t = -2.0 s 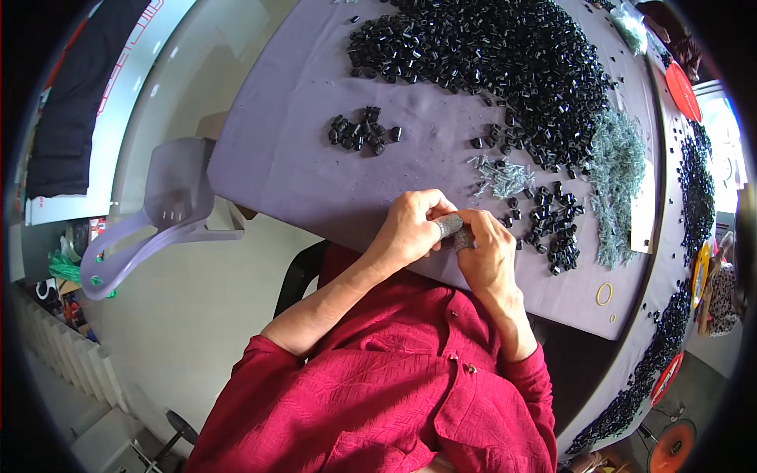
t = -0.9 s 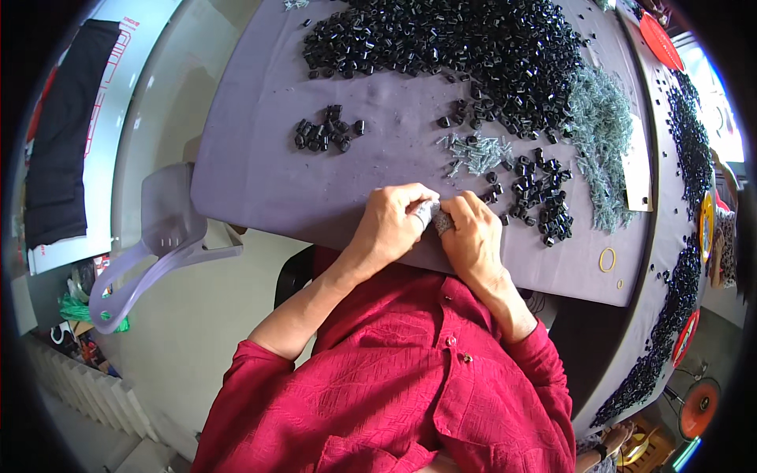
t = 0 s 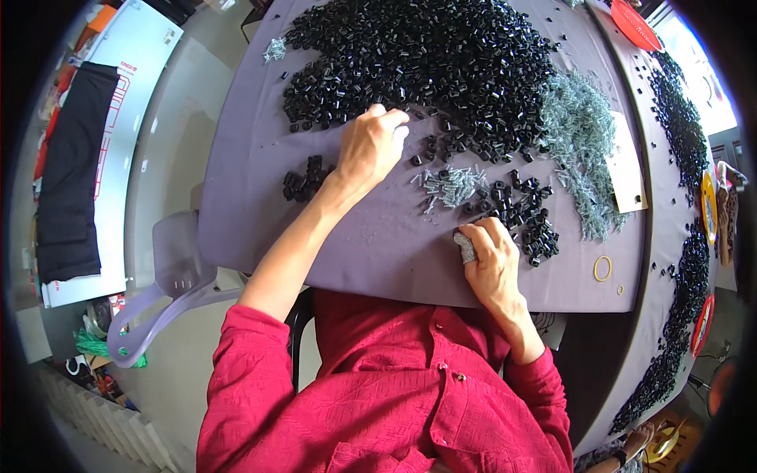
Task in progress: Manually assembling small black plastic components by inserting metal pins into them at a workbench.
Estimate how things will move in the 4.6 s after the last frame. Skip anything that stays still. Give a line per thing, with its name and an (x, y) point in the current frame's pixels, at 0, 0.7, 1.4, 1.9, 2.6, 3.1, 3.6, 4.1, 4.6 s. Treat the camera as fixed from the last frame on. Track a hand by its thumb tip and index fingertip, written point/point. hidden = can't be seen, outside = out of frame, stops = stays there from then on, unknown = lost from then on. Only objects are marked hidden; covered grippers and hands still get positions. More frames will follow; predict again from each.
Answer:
small black plastic piece: hidden hidden hidden (408, 216) (409, 217) (421, 216) (430, 224) (423, 224) (388, 203)
small gray pin: hidden hidden hidden hidden (410, 204) (427, 214) (432, 222) (412, 210) (393, 200)
left hand: (402, 130)/(403, 121) (392, 131)/(391, 136) (391, 219)/(396, 229) (397, 218)/(404, 223) (398, 221)/(405, 223) (410, 218)/(418, 218) (417, 228)/(428, 225) (416, 230)/(426, 227) (377, 212)/(387, 210)
right hand: (475, 255)/(466, 229) (471, 257)/(464, 232) (442, 213)/(434, 208) (447, 218)/(431, 196) (437, 214)/(431, 197) (440, 218)/(433, 206) (440, 224)/(435, 214) (430, 229)/(425, 221) (433, 175)/(425, 158)

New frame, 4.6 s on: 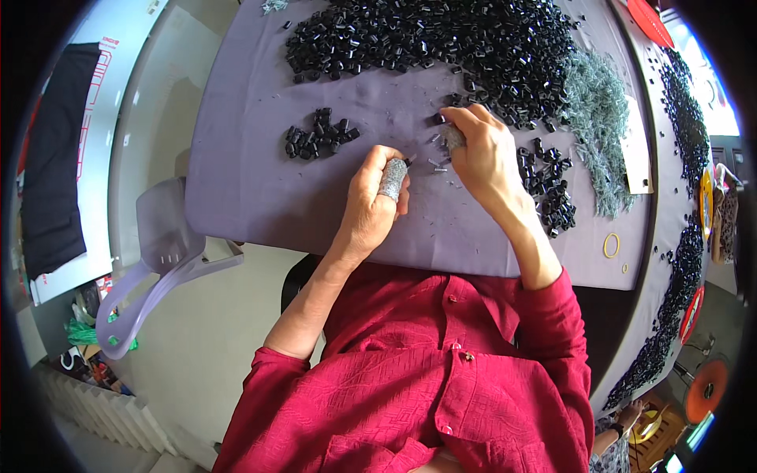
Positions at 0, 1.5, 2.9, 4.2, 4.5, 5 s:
small black plastic piece: (438, 118) (464, 183) hidden hidden hidden hidden
left hand: (395, 170)/(406, 169) (446, 190)/(453, 183) (431, 198)/(433, 201) (394, 164)/(393, 165) (346, 129)/(342, 124) (415, 94)/(412, 92)
right hand: (456, 135)/(448, 116) (462, 191)/(465, 176) (454, 211)/(446, 192) (460, 216)/(451, 198) (457, 219)/(447, 199) (455, 225)/(446, 202)

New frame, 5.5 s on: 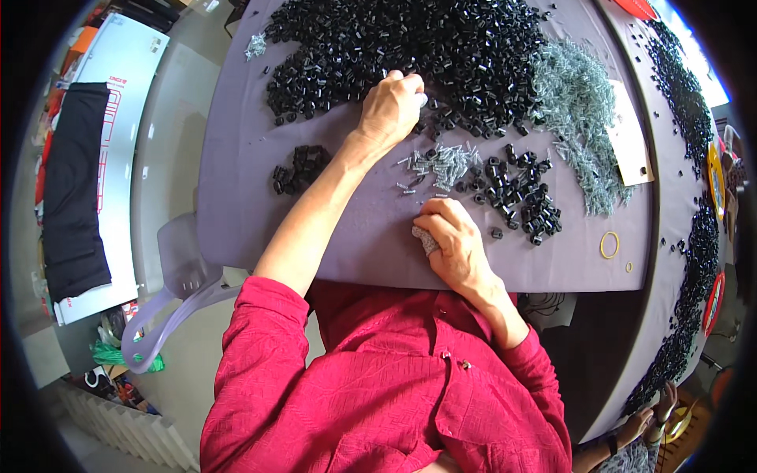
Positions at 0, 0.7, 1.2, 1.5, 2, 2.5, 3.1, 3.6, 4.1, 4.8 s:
small black plastic piece: hidden hidden hidden (412, 200) (434, 207) (434, 209) (403, 201) (401, 199) (417, 203) (425, 209)
small gray pin: hidden hidden hidden (432, 203) (438, 202) (424, 198) (408, 194) (409, 193) hidden hidden
left hand: (421, 96)/(417, 89) (366, 178)/(374, 173) (383, 189)/(392, 178) (395, 196)/(410, 185) (420, 205)/(430, 194) (417, 210)/(430, 202) (392, 204)/(400, 196) (388, 201)/(397, 194) (404, 208)/(413, 198) (416, 214)/(427, 207)
right hand: (435, 241)/(422, 222) (409, 192)/(412, 190) (436, 192)/(426, 171) (441, 211)/(434, 195) (446, 210)/(445, 203) (445, 218)/(442, 212) (451, 196)/(435, 177) (465, 162)/(436, 138) (443, 218)/(433, 197) (444, 224)/(432, 208)

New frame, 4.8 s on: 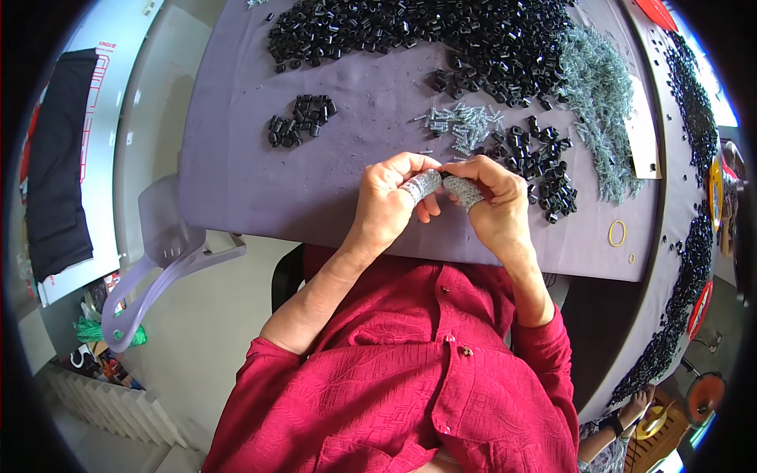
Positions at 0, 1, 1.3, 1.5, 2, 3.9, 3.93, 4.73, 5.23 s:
left hand: (428, 176)/(441, 170) (427, 190)/(439, 173) (427, 192)/(432, 185) (426, 190)/(433, 189) (432, 191)/(435, 194) (423, 71)/(432, 62) (421, 70)/(429, 61) (432, 65)/(434, 56) (435, 50)/(436, 39)
right hand: (458, 191)/(447, 171) (442, 209)/(435, 177) (449, 207)/(438, 179) (457, 208)/(443, 182) (455, 208)/(444, 182) (448, 212)/(440, 186) stops

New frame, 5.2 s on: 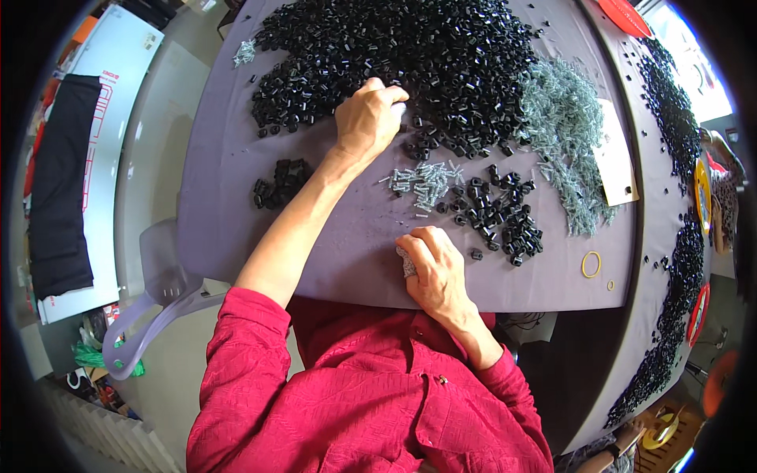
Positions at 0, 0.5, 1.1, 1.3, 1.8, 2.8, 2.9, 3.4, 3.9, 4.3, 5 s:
small black plastic piece: hidden hidden hidden hidden (404, 189) (406, 234) (406, 239) (403, 234) stops
left hand: (401, 108)/(402, 96) (386, 117)/(389, 102) (388, 115)/(387, 112) (376, 126)/(385, 118) (392, 189)/(403, 184) (394, 247)/(410, 235) (395, 244)/(406, 231) (394, 241)/(401, 234) (390, 231)/(396, 224) stops
right hand: (417, 267)/(402, 240) (423, 266)/(405, 241) (421, 261)/(407, 241) (424, 264)/(406, 238) (431, 247)/(426, 230) (424, 252)/(419, 234) (421, 251)/(417, 232) (425, 252)/(414, 231) (502, 248)/(486, 224) (472, 226)/(464, 212) (434, 246)/(417, 223)

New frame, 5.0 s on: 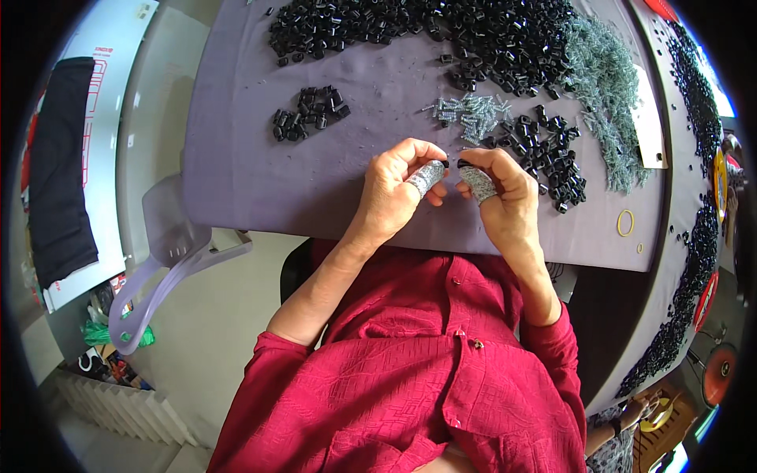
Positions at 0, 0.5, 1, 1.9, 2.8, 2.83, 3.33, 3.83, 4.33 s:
small black plastic piece: (446, 164) (449, 170) hidden hidden hidden hidden hidden (343, 126) (343, 126)
small black plastic piece: (462, 164) (455, 170) hidden hidden hidden hidden hidden (351, 119) (351, 119)
left hand: (437, 167)/(443, 159) (436, 170)/(447, 163) (439, 164)/(450, 150) (448, 180)/(451, 182) (410, 161)/(418, 152) (402, 152)/(407, 146) (391, 126)/(391, 118) (434, 142)/(435, 135) (425, 142)/(428, 134)
right hand: (480, 185)/(464, 157) (465, 187)/(454, 165) (468, 184)/(458, 164) (472, 203)/(462, 176) (496, 196)/(487, 170) (505, 190)/(495, 164) (523, 148)/(510, 128) (510, 162)/(497, 148) (482, 153)/(480, 151)

